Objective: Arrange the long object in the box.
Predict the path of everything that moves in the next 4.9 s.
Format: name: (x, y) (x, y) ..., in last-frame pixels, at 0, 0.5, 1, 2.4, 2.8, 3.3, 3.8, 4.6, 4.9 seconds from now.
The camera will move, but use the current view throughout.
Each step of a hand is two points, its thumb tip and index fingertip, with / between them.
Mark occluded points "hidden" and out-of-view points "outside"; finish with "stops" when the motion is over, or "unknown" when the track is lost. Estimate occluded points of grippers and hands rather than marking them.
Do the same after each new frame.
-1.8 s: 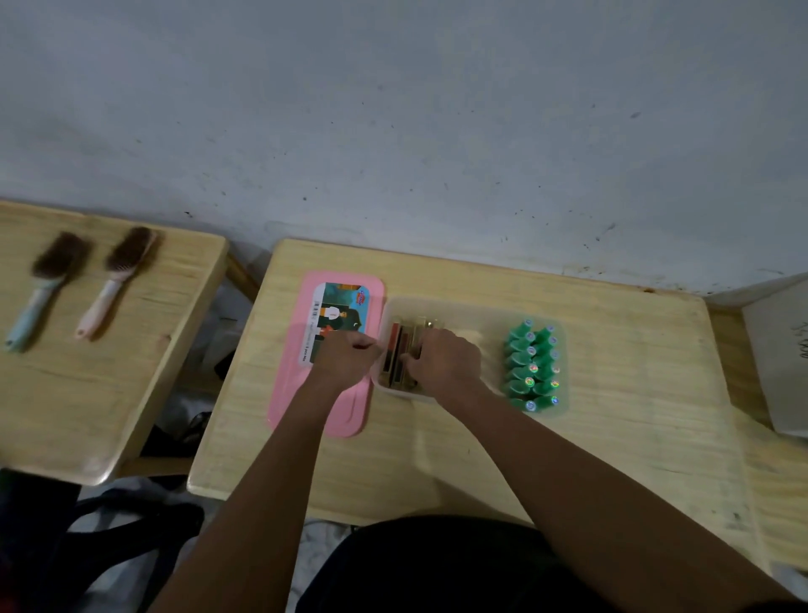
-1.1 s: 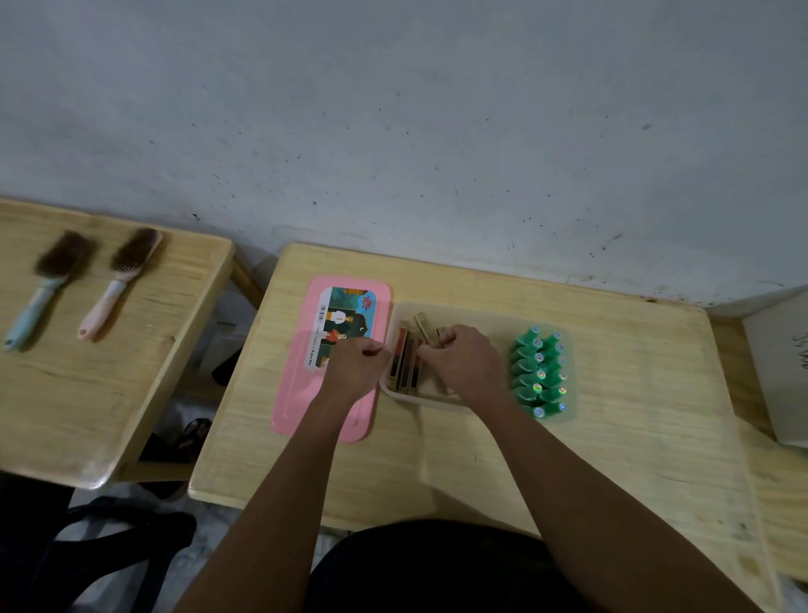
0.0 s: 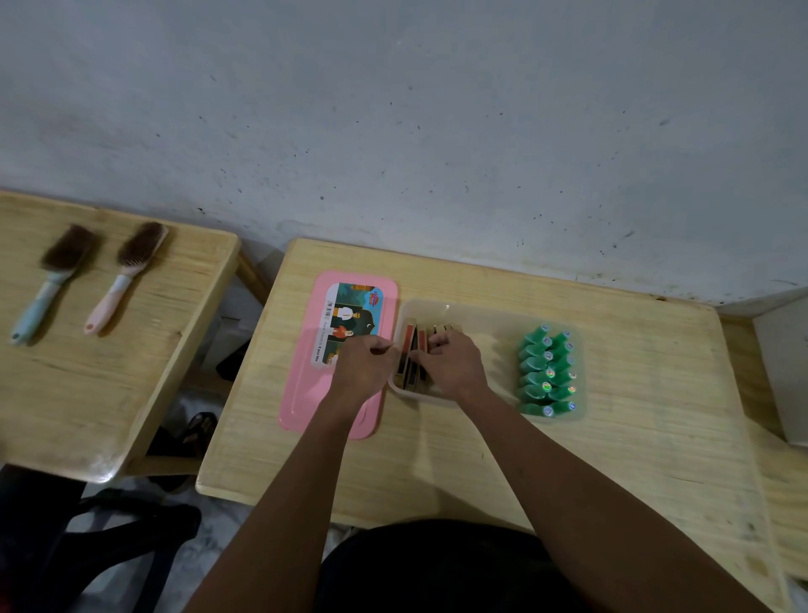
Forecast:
right hand: (411, 352)/(427, 345) (422, 348)/(423, 339) (425, 362)/(424, 368) (432, 347)/(442, 355) (431, 342)/(431, 339) (436, 343)/(436, 339) (473, 357)/(482, 362) (459, 346)/(457, 348) (455, 352)/(464, 352)

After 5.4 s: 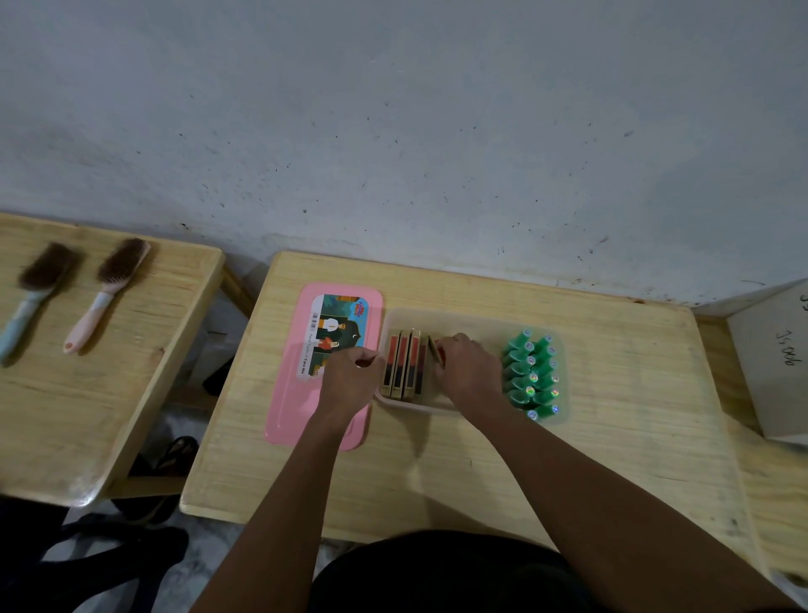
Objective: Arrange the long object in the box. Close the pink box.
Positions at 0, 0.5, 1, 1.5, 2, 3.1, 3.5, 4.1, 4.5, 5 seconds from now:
slim gold, red and black carton: (439, 358) (447, 353) (423, 366) stops
left hand: (381, 355)/(381, 353) (381, 355)/(383, 355) (380, 356)/(382, 354) (381, 355)/(383, 354) (381, 356)/(382, 355) (380, 355)/(382, 356) (380, 355)/(382, 356) (379, 345)/(368, 348) (343, 379)/(295, 385) (302, 370)/(283, 382)
right hand: (439, 354)/(441, 349) (441, 354)/(447, 365) (422, 358)/(423, 356) (420, 355)/(417, 324) (418, 357)/(423, 324) (433, 367)/(436, 372) (434, 374)/(437, 379) (444, 365)/(442, 371) (420, 412)/(420, 404) (413, 410)/(410, 403)

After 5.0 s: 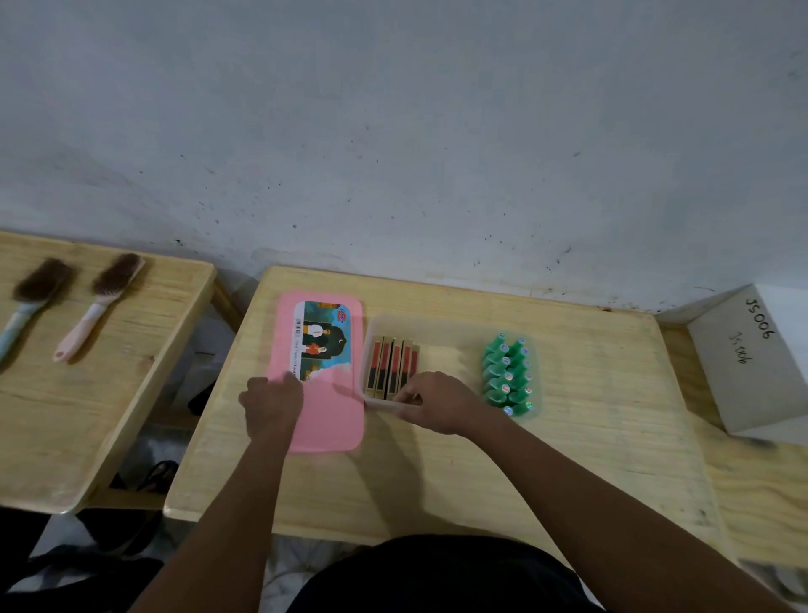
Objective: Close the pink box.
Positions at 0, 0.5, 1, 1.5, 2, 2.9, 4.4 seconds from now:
pink lid with picture label: (318, 370) (311, 309) (357, 304) (461, 373) (463, 371) (456, 358) (470, 327)
left hand: (289, 375)/(270, 387) (279, 309)/(272, 321) (322, 311)/(315, 310) (367, 344)/(362, 352) (371, 363)/(356, 376) (408, 353)/(390, 316) (378, 316)/(384, 334)
right hand: (395, 409)/(393, 403) (399, 375)/(402, 360) (429, 342)/(422, 329) (545, 343)/(528, 339) (532, 338)/(534, 321) (497, 340)/(505, 320) (532, 340)/(524, 357)

